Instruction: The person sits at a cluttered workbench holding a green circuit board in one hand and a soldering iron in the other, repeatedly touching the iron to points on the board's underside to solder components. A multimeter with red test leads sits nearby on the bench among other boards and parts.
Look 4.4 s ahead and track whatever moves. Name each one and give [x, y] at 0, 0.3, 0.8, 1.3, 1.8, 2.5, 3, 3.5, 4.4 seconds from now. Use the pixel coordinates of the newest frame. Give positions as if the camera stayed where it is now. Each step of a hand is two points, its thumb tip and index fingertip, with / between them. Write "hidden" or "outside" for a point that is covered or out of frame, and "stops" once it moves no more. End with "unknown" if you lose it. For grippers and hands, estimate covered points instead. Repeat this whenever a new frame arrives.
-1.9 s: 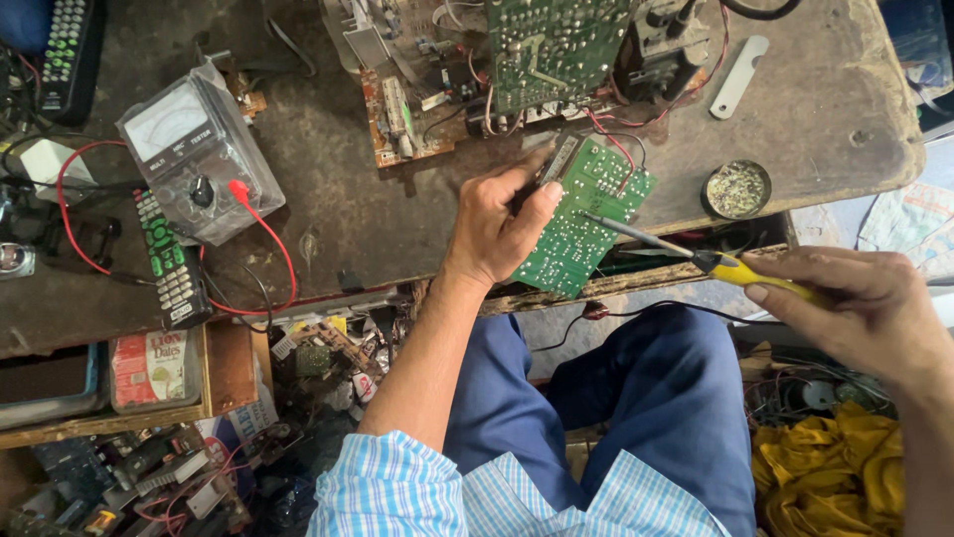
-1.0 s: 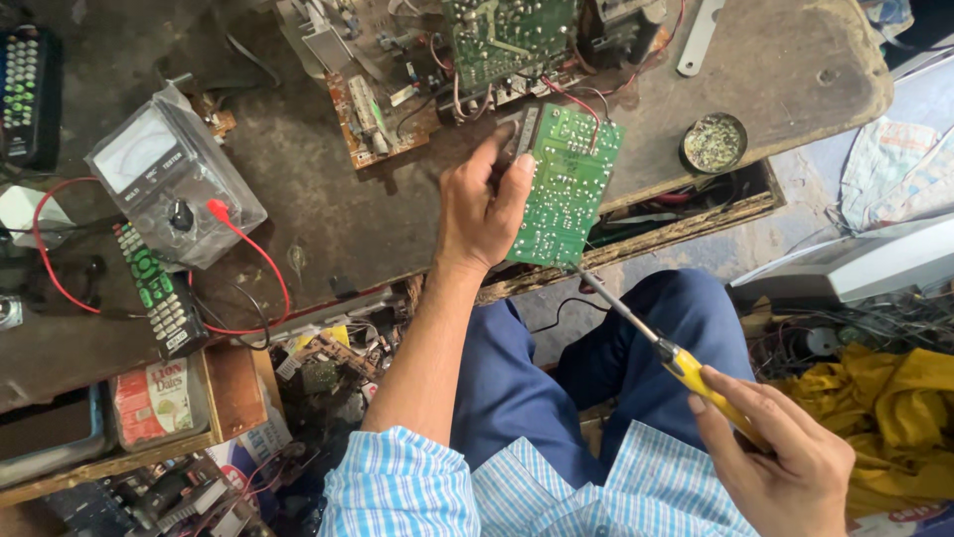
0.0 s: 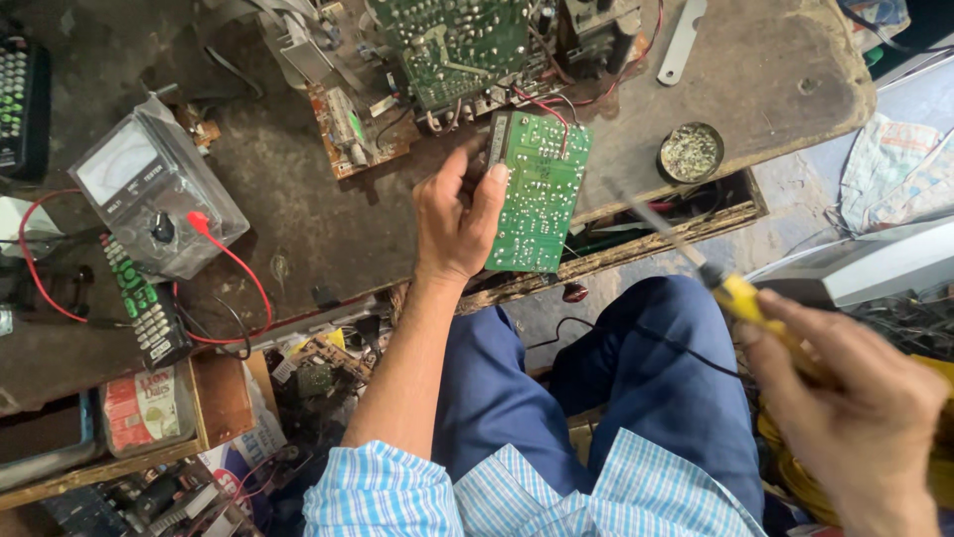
small green circuit board: [537, 191] [519, 199] [513, 202] [511, 208] [493, 265] [516, 234] [492, 233] [478, 245] [480, 241]
yellow-handled soldering iron: [724, 288] [659, 332] [645, 329] [636, 335] [619, 400] [642, 369] [606, 357] [582, 365] [589, 361]
left hand: [498, 167]/[493, 138] [480, 175]/[478, 149] [475, 180]/[472, 152] [473, 186]/[470, 153] [457, 247]/[458, 204] [486, 216]/[488, 172] [463, 208]/[465, 167] [449, 228]/[455, 186] [451, 224]/[458, 183]
right hand: [759, 334]/[774, 288] [685, 372]/[693, 339] [669, 371]/[678, 336] [659, 377]/[666, 342] [641, 442]/[648, 410] [669, 409]/[676, 377] [627, 391]/[633, 363] [602, 401]/[604, 371] [608, 397]/[611, 368]

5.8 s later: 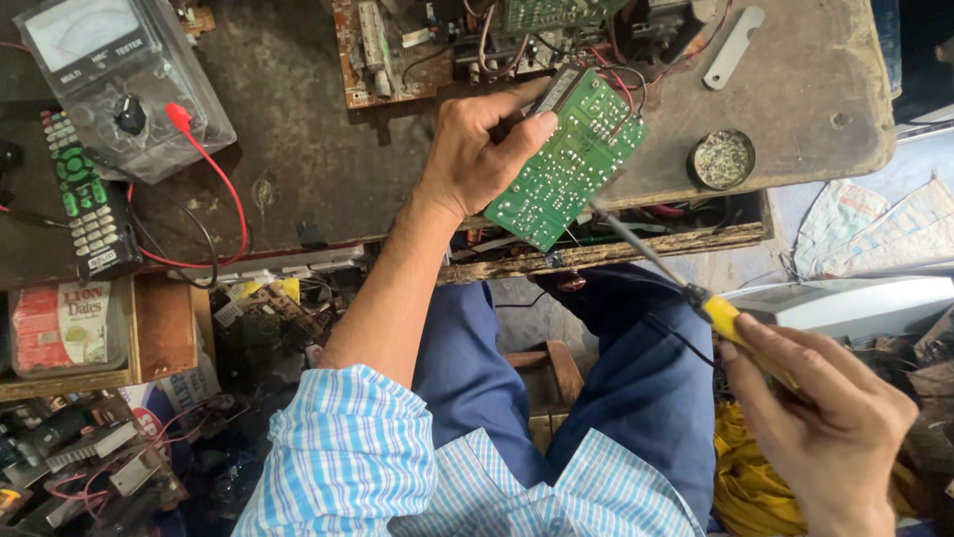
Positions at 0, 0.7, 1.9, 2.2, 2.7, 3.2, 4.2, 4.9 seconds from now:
yellow-handled soldering iron: [710, 306] [684, 308] [695, 306] [695, 296] [719, 272] [722, 275] [714, 276] [706, 292]
right hand: [736, 343]/[752, 313] [703, 348]/[714, 315] [715, 345]/[729, 312] [712, 335]/[726, 301] [756, 315]/[758, 274] [751, 308]/[765, 273] [739, 313]/[750, 277] [727, 329]/[742, 301]

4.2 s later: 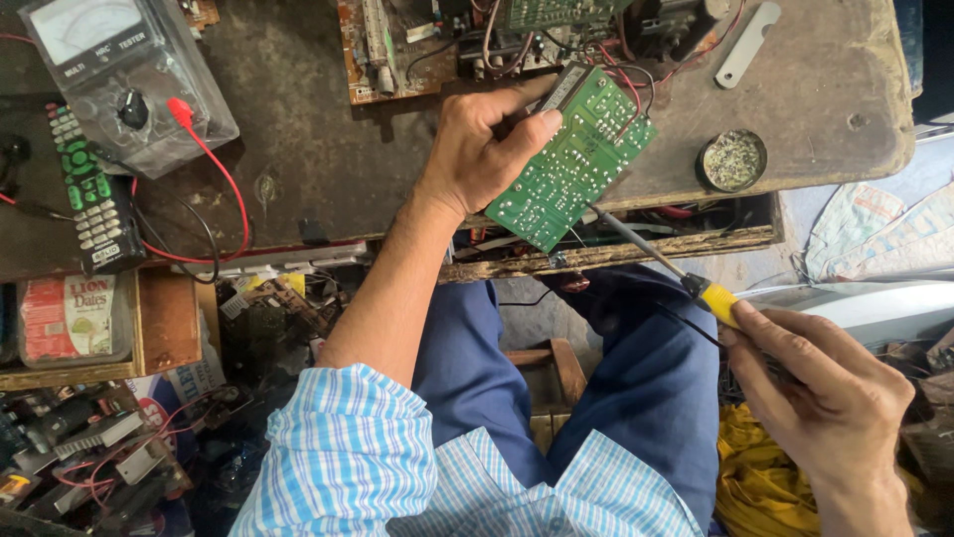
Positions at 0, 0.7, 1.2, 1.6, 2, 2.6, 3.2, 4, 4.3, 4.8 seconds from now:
small green circuit board: [572, 158] [575, 161] [570, 162] [573, 161] [578, 159] [574, 163] [570, 166] [526, 194] [511, 195] [575, 156]
yellow-handled soldering iron: [710, 295] [700, 311] [695, 313] [697, 314] [693, 336] [678, 330] [688, 329] [631, 373] [652, 377] [677, 353]
left hand: [551, 121]/[558, 78] [554, 124]/[560, 82] [550, 124]/[557, 82] [554, 123]/[561, 81] [556, 120]/[562, 79] [551, 124]/[558, 82] [551, 130]/[558, 86] [498, 156]/[514, 115] [483, 157]/[500, 117] [544, 121]/[538, 87]
right hand: [734, 335]/[746, 299] [722, 350]/[738, 322] [716, 355]/[730, 324] [718, 356]/[733, 325] [723, 377]/[738, 343] [698, 371]/[716, 342] [719, 390]/[724, 349] [664, 448]/[665, 395] [679, 442]/[692, 404] [693, 397]/[719, 371]

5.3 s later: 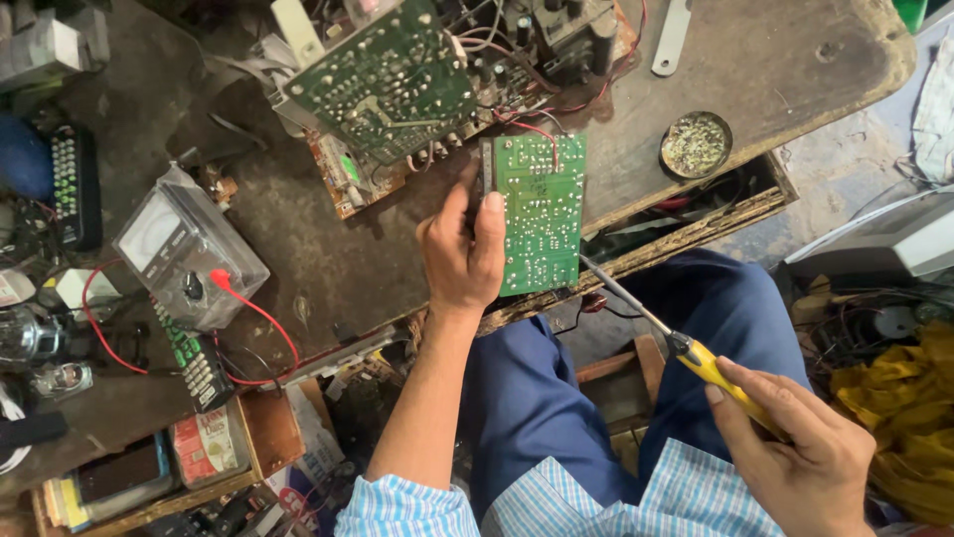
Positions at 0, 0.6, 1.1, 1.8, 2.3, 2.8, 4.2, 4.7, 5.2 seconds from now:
small green circuit board: [535, 213] [544, 215] [545, 219] [533, 225] [531, 226] [563, 231] [589, 199] [596, 199] [598, 206]
yellow-handled soldering iron: [687, 351] [684, 348] [685, 352] [655, 360] [664, 377] [716, 391] [707, 343] [716, 340] [721, 345]
left hand: [491, 195]/[483, 155] [500, 198]/[489, 160] [503, 202]/[492, 162] [491, 209]/[478, 171] [487, 209]/[475, 172] [520, 222]/[492, 185] [544, 186]/[528, 141] [553, 185]/[533, 138] [556, 191]/[536, 141]
right hand: [716, 392]/[730, 357] [711, 389]/[721, 352] [713, 394]/[723, 357] [680, 394]/[692, 367] [689, 411]/[704, 381] [743, 429]/[759, 402] [736, 378]/[739, 346] [742, 382]/[751, 346] [751, 384]/[754, 348]

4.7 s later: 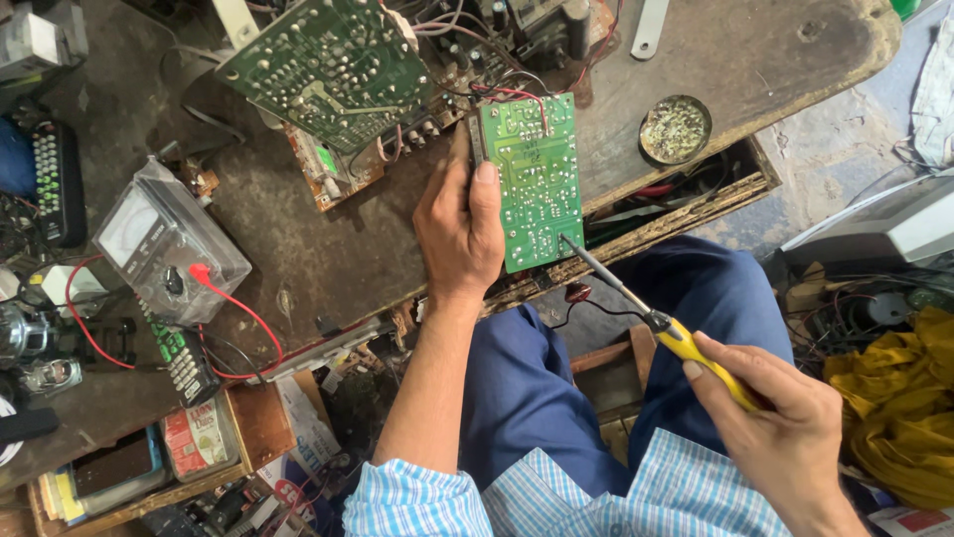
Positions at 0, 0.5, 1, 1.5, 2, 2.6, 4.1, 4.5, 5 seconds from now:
small green circuit board: [534, 182] [536, 189] [538, 191] [534, 192] [539, 194] [539, 194] [495, 218] [506, 218] [515, 220]
yellow-handled soldering iron: [668, 330] [673, 335] [674, 341] [670, 342] [691, 341] [674, 344] [696, 298] [638, 356] [625, 348]
left hand: [484, 167]/[468, 118] [488, 173]/[471, 121] [488, 173]/[472, 121] [491, 174]/[468, 124] [488, 179]/[474, 132] [489, 178]/[476, 133] [442, 202]/[431, 152] [455, 202]/[443, 151] [456, 202]/[444, 151]
right hand: [693, 373]/[702, 335] [702, 375]/[706, 338] [703, 380]/[705, 346] [701, 378]/[702, 344] [719, 380]/[730, 346] [704, 384]/[711, 347] [726, 345]/[744, 304] [673, 397]/[679, 359] [659, 391]/[666, 351]

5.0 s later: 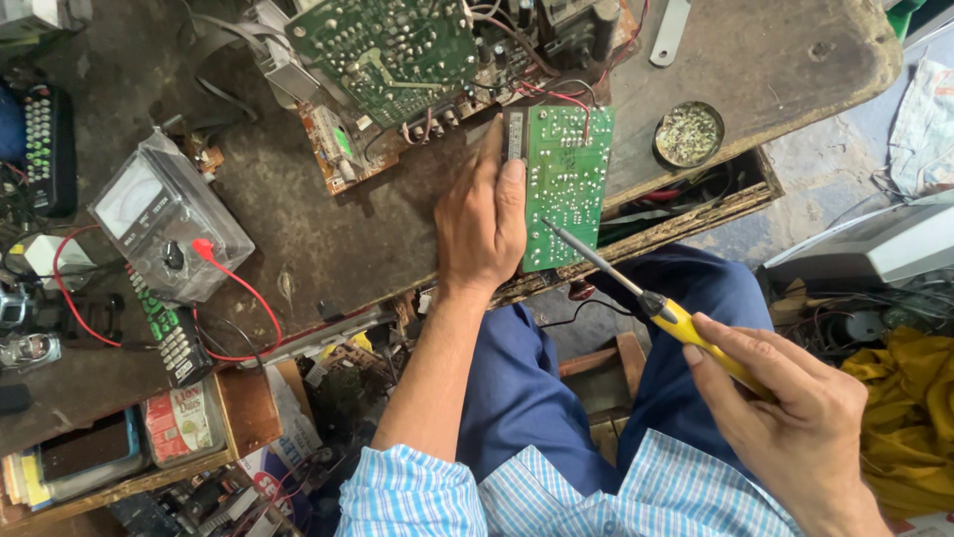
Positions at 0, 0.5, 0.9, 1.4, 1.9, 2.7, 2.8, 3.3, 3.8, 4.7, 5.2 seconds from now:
small green circuit board: [563, 186] [552, 189] [531, 185] [527, 198] [525, 210] [530, 199] [532, 197] [547, 179] [550, 186] [543, 191] [535, 193]
yellow-handled soldering iron: [663, 312] [655, 299] [624, 284] [627, 292] [625, 306] [652, 257] [654, 250] [685, 216] [680, 254] [664, 262] [654, 263]
left hand: [510, 164]/[497, 116] [496, 161]/[490, 118] [476, 158]/[472, 115] [465, 162]/[467, 123] [465, 171]/[468, 140] [474, 160]/[476, 130] [476, 160]/[477, 130] [492, 144]/[493, 116] [494, 149]/[495, 120] [487, 154]/[490, 122] [481, 157]/[484, 127]
right hand: [695, 353]/[704, 314] [687, 340]/[698, 300] [653, 323]/[660, 286] [659, 338]/[663, 300] [653, 349]/[657, 314] [693, 285]/[685, 257] [696, 273]/[688, 246] [732, 235]/[723, 209] [717, 288]/[721, 258] [696, 294]/[699, 264] [687, 295]/[686, 266]

